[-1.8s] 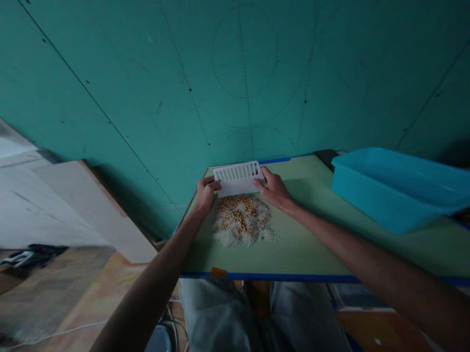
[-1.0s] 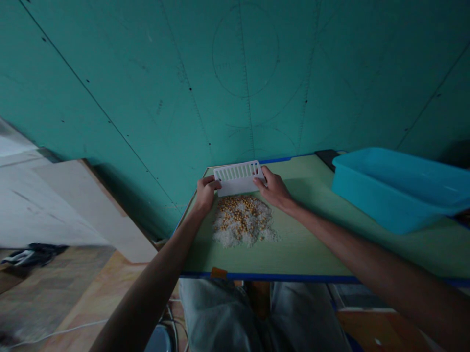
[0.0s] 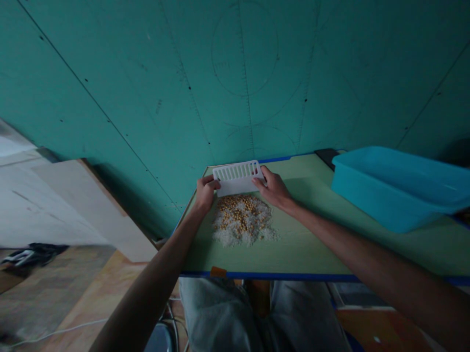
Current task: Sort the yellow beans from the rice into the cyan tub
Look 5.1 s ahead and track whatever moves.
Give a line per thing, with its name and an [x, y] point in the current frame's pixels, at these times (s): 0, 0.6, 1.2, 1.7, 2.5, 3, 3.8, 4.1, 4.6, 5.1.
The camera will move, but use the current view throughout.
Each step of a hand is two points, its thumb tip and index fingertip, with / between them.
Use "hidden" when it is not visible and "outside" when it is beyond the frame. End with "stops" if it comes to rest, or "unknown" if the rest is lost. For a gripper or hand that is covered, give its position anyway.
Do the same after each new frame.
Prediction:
white slotted plastic scraper: [238, 178] [235, 179] [202, 180] [214, 192] [211, 182] [210, 189] [211, 191] [239, 238] [241, 228] [240, 219]
left hand: [218, 187]/[221, 183] [218, 186]/[219, 185] [201, 193]/[199, 201] [210, 206]/[208, 219] [202, 193]/[201, 196] [198, 198]/[198, 198] [195, 205]/[198, 199] [210, 245]/[217, 244] [213, 236]/[207, 240] [215, 227]/[206, 233]
right hand: [254, 180]/[255, 178] [251, 180]/[253, 181] [253, 177]/[251, 169] [253, 179]/[251, 172] [253, 179]/[251, 174] [253, 179]/[251, 174] [251, 176]/[253, 151] [258, 241]/[255, 234] [255, 228]/[256, 225] [254, 217]/[252, 211]

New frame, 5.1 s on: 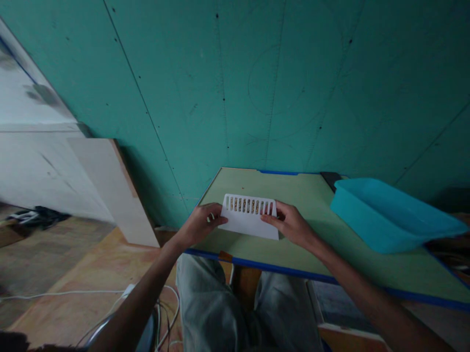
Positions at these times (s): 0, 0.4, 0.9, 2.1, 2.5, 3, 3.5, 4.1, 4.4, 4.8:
white slotted plastic scraper: [249, 216] [269, 218] [276, 222] [284, 202] [269, 200] [268, 167] [269, 168] [257, 179] [253, 189] [253, 191]
left hand: [226, 219]/[218, 222] [244, 229]/[237, 231] [255, 240]/[248, 243] [223, 176]/[225, 181] [224, 178]/[225, 184] stops
right hand: [261, 217]/[260, 211] [285, 220]/[285, 207] [288, 217]/[289, 207] [288, 200]/[289, 195] [274, 196]/[275, 193] [272, 166]/[275, 166] [273, 167]/[276, 166] [263, 182]/[264, 179] [258, 191]/[258, 190] [258, 189]/[260, 191]

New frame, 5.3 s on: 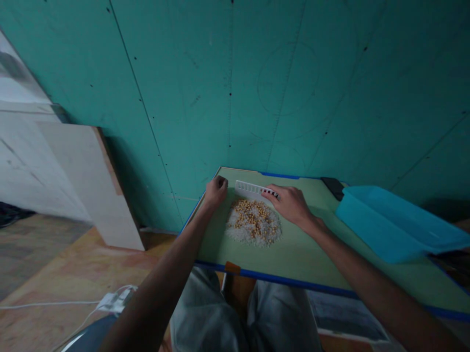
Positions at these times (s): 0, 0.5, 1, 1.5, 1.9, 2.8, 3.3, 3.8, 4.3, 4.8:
white slotted plastic scraper: [257, 193] [259, 192] [278, 194] [278, 197] [276, 190] [237, 225] [247, 188] [229, 201] [230, 204] [233, 202]
left hand: [226, 181]/[227, 184] [226, 181]/[227, 184] [226, 181]/[227, 184] [226, 181]/[227, 185] [225, 181]/[227, 184] [217, 177]/[221, 180] stops
right hand: [264, 193]/[264, 192] [267, 191]/[267, 190] [282, 189]/[281, 188] [282, 193]/[282, 192] [284, 188]/[283, 188] [241, 220]/[239, 219] [257, 188]/[255, 187] [242, 196]/[237, 192] [245, 196]/[239, 194] [248, 195]/[242, 194]

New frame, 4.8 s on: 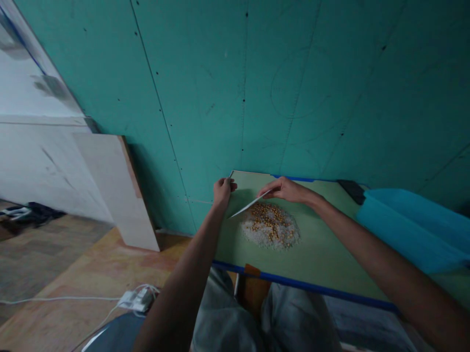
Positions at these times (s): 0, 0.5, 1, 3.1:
white slotted plastic scraper: [249, 204] [251, 198] [254, 196] [257, 225]
right hand: [264, 198]/[258, 197] [266, 195]/[260, 193] [269, 196]/[263, 194] [262, 212]/[258, 207]

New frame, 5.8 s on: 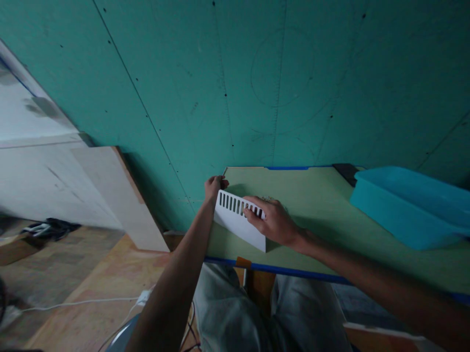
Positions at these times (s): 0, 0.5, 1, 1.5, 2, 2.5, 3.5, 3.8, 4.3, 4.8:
white slotted plastic scraper: [241, 219] [256, 223] [258, 223] [278, 223] [273, 220] [266, 224] [298, 232] [302, 224] [302, 218] [297, 215]
right hand: [245, 211]/[239, 204] [265, 216]/[254, 204] [268, 218]/[259, 209] [290, 215]/[284, 208] [283, 208]/[273, 202] [273, 214]/[259, 206] [285, 242]/[301, 219] [291, 234]/[303, 216] [294, 235]/[302, 213] [295, 232]/[301, 211]

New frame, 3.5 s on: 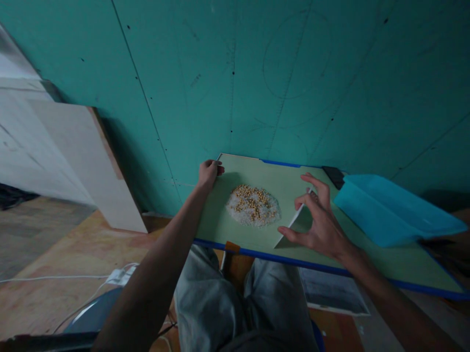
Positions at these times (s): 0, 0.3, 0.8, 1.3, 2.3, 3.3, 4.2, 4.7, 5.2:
white slotted plastic scraper: [292, 222] [297, 215] [297, 210] [292, 206] [288, 195] [270, 182] [253, 175] [247, 175] [243, 175]
right hand: [279, 230]/[297, 211] [285, 224]/[299, 208] [287, 225]/[297, 206] [287, 222]/[296, 203] [292, 203]/[284, 183] [272, 183]/[266, 164] [258, 177]/[256, 174] [254, 177]/[250, 173] [254, 175]/[248, 173]

